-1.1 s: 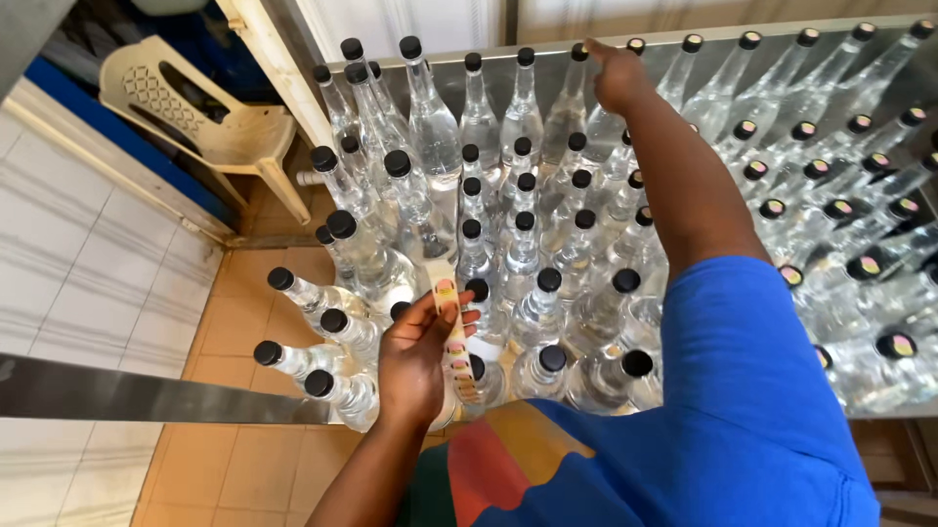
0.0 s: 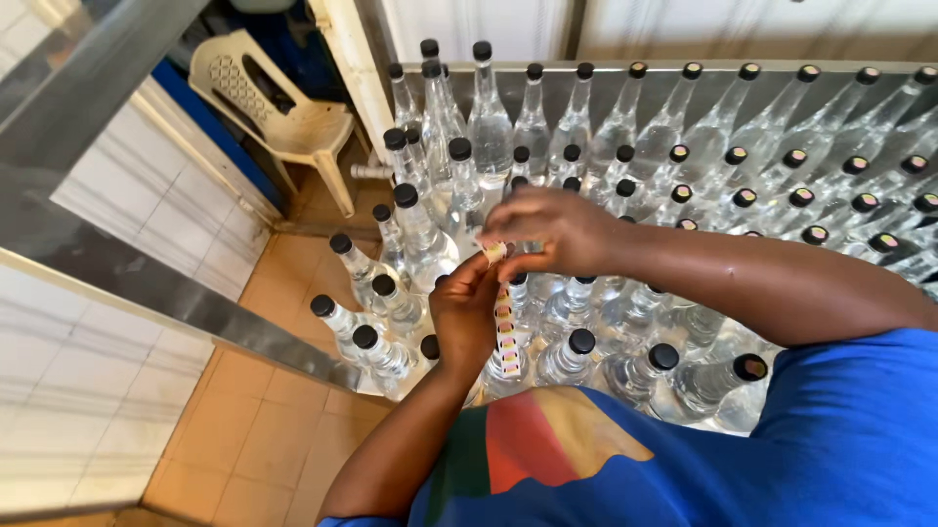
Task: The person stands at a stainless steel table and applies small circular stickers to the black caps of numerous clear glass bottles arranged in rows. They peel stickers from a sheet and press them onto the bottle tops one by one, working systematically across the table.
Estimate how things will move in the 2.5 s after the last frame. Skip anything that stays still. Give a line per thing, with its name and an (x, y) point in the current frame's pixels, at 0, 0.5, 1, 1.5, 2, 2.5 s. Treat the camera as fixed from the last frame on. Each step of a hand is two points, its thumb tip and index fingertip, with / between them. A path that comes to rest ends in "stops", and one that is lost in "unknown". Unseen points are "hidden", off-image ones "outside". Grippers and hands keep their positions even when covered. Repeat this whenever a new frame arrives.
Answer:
white strip of round stickers: (503, 307) (504, 263) (503, 298) (504, 304) (509, 289) (515, 256)
small round pink and yellow sticker: (494, 252) (550, 130) (581, 62) (582, 70) (584, 62) (584, 62)
left hand: (498, 272)/(503, 259) (509, 264)/(515, 253) (510, 271)/(520, 262) (506, 274)/(513, 263) (499, 263)/(502, 240) (513, 265)/(522, 257)
right hand: (497, 274)/(482, 242) (544, 136)/(533, 135) (607, 92)/(579, 51) (606, 94)/(590, 76) (495, 256)/(485, 221) (526, 245)/(513, 243)

